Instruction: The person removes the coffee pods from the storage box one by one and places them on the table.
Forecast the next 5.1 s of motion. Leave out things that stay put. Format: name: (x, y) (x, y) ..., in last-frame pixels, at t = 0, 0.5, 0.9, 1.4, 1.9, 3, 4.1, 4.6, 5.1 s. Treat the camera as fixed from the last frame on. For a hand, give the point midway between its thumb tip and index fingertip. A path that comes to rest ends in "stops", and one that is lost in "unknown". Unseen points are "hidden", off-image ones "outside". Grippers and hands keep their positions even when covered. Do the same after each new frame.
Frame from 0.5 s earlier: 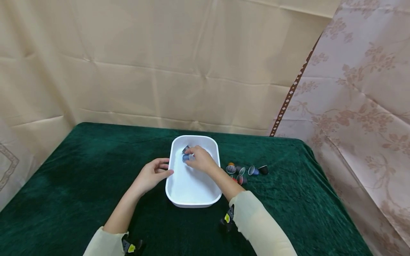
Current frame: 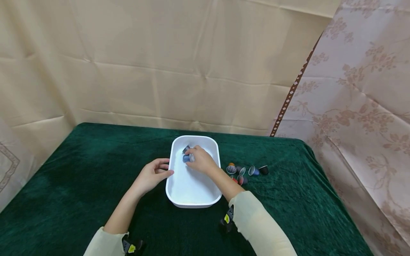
light blue coffee pod: (186, 159) (187, 161) (187, 162) (187, 161) (188, 161) (194, 160) (203, 160) (206, 160) (211, 160)
right hand: (186, 159) (187, 161) (186, 163) (187, 162) (188, 162) (194, 161) (202, 161) (206, 160) (210, 160)

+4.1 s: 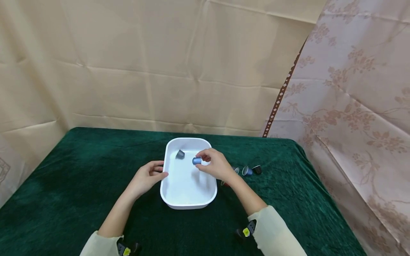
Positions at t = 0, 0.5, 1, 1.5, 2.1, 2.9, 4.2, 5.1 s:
light blue coffee pod: (197, 161) (200, 161) (204, 161) (210, 160) (215, 159) (221, 162) (231, 167) (238, 169)
right hand: (196, 162) (200, 161) (204, 161) (210, 161) (214, 160) (221, 162) (230, 167) (238, 170)

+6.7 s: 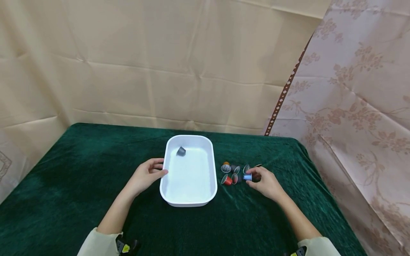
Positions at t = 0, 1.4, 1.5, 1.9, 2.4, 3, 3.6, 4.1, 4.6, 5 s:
right hand: (248, 177) (247, 178) (247, 178) (247, 178) (248, 176) (246, 172) (238, 165) (228, 161) (218, 158) (211, 156)

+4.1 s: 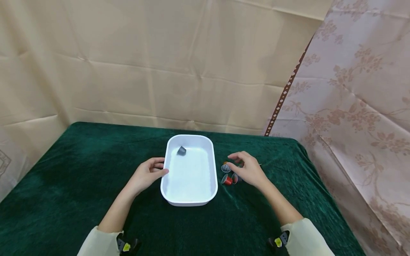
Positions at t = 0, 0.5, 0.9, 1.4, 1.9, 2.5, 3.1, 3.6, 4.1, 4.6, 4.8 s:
right hand: (228, 161) (219, 158) (212, 156) (205, 155) (198, 153) (192, 153) (187, 152) (184, 151) stops

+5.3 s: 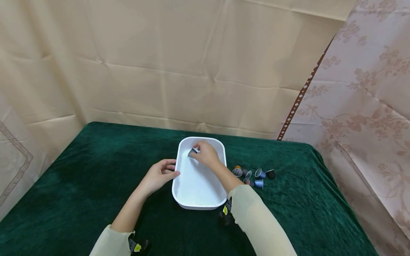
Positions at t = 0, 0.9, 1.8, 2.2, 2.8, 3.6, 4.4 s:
dark gray coffee pod: (193, 153) (193, 152) (195, 152) (196, 153) (198, 153) (202, 155) (206, 155)
right hand: (192, 151) (191, 152) (194, 153) (195, 154) (196, 154) (201, 155) (204, 155)

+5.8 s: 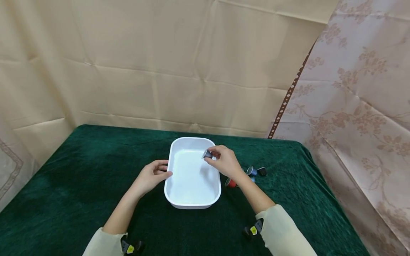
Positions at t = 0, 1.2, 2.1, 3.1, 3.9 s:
dark gray coffee pod: (208, 154) (218, 153) (223, 154) (231, 155) (238, 157)
right hand: (207, 156) (217, 154) (224, 154) (232, 155) (238, 158)

